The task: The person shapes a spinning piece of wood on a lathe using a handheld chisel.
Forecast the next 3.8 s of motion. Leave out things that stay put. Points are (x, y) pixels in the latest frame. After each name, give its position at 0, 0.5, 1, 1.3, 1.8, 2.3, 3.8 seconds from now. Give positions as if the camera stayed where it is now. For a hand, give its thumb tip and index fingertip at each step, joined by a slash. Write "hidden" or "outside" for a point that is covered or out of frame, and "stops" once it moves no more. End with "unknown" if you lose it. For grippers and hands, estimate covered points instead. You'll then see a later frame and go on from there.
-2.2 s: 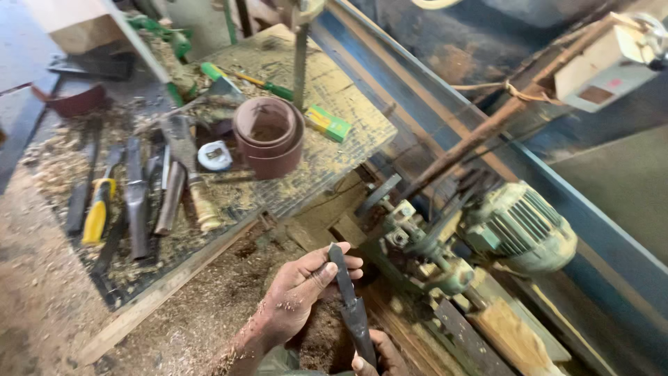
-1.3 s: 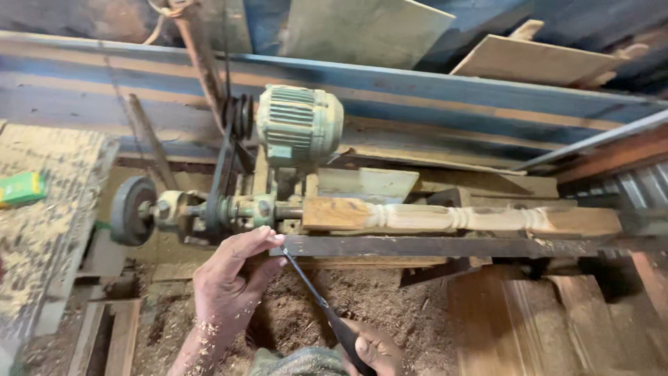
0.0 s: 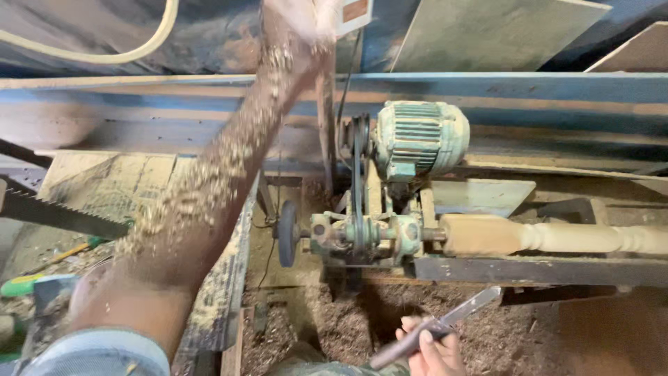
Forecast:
dark metal chisel: (435, 329) (181, 303) (124, 303) (112, 305) (117, 302) (122, 303) (123, 302)
left hand: (337, 33)/(339, 34) (184, 292)/(200, 291) (128, 295)/(138, 303) (118, 295)/(123, 309) (121, 298)/(130, 305) (131, 293)/(140, 303) (129, 297)/(138, 302)
right hand: (424, 331)/(423, 321) (213, 302)/(207, 314) (167, 274)/(159, 283) (161, 275)/(151, 283) stops

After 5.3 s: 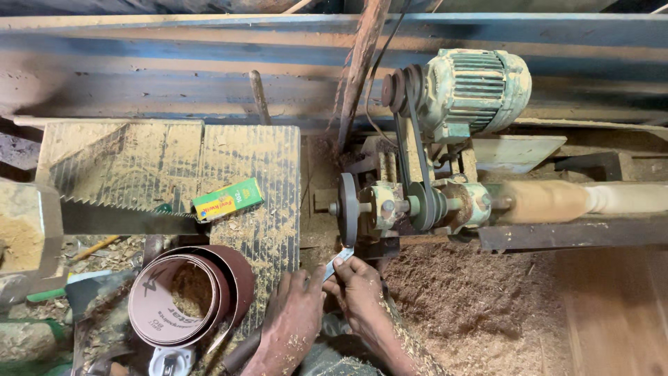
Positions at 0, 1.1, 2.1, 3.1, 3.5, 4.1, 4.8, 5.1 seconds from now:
dark metal chisel: (297, 301) (333, 314) (434, 325) (599, 320) (612, 278) (642, 275) (660, 275) (667, 273)
left hand: (316, 299)/(316, 271) (342, 331)/(347, 303) (432, 335)/(423, 284) (592, 268)/(581, 226) (598, 249)/(606, 251) (631, 246)/(646, 252) (632, 245)/(638, 249) (640, 243)/(646, 249)
right hand: (339, 259)/(330, 261) (371, 319)/(368, 303) (446, 356)/(469, 305) (624, 363)/(596, 321) (630, 306)/(619, 280) (657, 299)/(646, 281) outside outside

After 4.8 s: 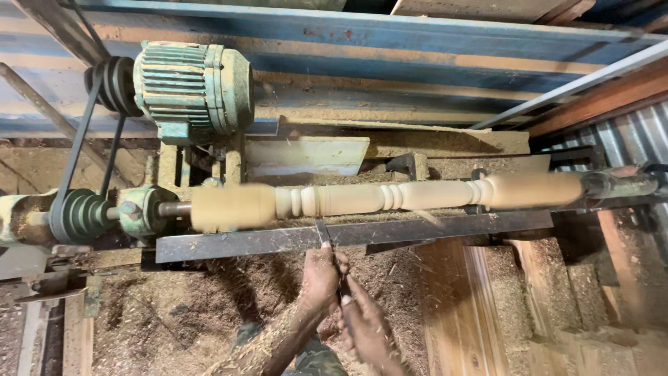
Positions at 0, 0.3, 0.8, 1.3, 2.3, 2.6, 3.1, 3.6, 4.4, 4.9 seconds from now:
dark metal chisel: (339, 280) (342, 278) (323, 280) (316, 285) (341, 278) (335, 277) (320, 279) (313, 283) (331, 281) (342, 289)
left hand: (326, 249)/(334, 253) (325, 247)/(333, 253) (315, 251)/(328, 256) (317, 253)/(327, 266) (324, 248)/(336, 255) (318, 248)/(333, 255) (313, 253)/(332, 261) (316, 251)/(325, 259) (322, 250)/(333, 260) (322, 250)/(335, 249)
right hand: (347, 303)/(356, 277) (352, 302)/(354, 275) (320, 308)/(333, 282) (313, 311)/(328, 287) (351, 301)/(355, 274) (341, 301)/(347, 275) (317, 303)/(330, 277) (307, 310)/(319, 285) (336, 305)/(344, 281) (346, 300)/(341, 283)

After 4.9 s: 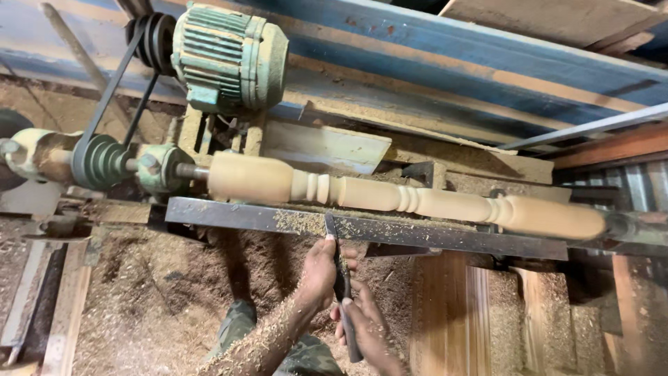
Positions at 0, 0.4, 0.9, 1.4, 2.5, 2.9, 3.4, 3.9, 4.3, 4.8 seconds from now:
dark metal chisel: (341, 284) (332, 270) (333, 267) (334, 267) (333, 269) (329, 269) (311, 271) (332, 271) stops
left hand: (328, 241)/(341, 243) (321, 231)/(333, 240) (322, 228)/(335, 241) (324, 228)/(336, 242) (324, 227)/(336, 240) (323, 227)/(337, 243) (319, 229)/(331, 251) (323, 233)/(340, 245) (323, 230)/(337, 243) (324, 228)/(339, 245)
right hand: (344, 296)/(341, 278) (334, 287)/(328, 279) (333, 284)/(325, 279) (333, 281)/(326, 275) (332, 283)/(323, 279) (327, 284)/(318, 284) (303, 287)/(295, 289) (332, 289)/(324, 291) (336, 284)/(328, 280) (328, 282)/(319, 291)

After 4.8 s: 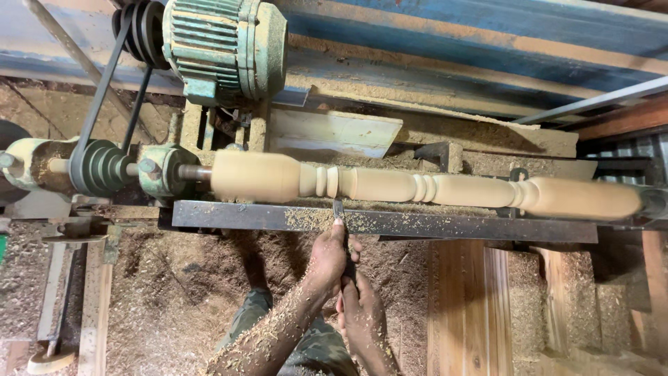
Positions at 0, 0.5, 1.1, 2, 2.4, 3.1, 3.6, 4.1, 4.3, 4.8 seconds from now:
dark metal chisel: (348, 265) (336, 270) (358, 270) (342, 268) (330, 272) (329, 271) (334, 271) stops
right hand: (343, 279)/(335, 288) (331, 288)/(322, 292) (359, 287)/(350, 280) (337, 284)/(329, 285) (321, 288)/(313, 293) (320, 288)/(310, 291) (328, 289)/(319, 283) stops

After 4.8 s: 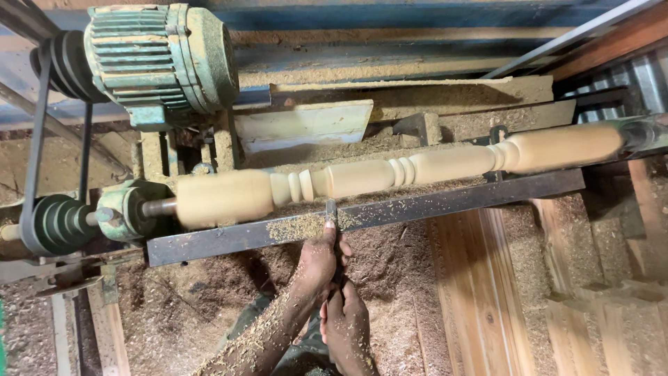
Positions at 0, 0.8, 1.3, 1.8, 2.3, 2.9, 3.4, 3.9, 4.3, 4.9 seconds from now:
dark metal chisel: (336, 270) (343, 272) (360, 265) (348, 264) (345, 263) (342, 261) (355, 285) (453, 262) (483, 230) (525, 233)
left hand: (328, 225)/(344, 245) (329, 223)/(347, 240) (335, 223)/(360, 239) (327, 220)/(353, 242) (322, 224)/(342, 233) (318, 219)/(343, 237) (329, 220)/(359, 244) (450, 228)/(466, 236) (494, 196)/(510, 211) (513, 193)/(529, 204)
right hand: (332, 289)/(323, 288) (340, 283)/(332, 291) (362, 280)/(354, 272) (344, 278)/(337, 285) (348, 278)/(340, 279) (342, 273)/(334, 280) (362, 304)/(358, 297) (449, 282)/(440, 277) (467, 249)/(464, 241) (521, 238)/(516, 266)

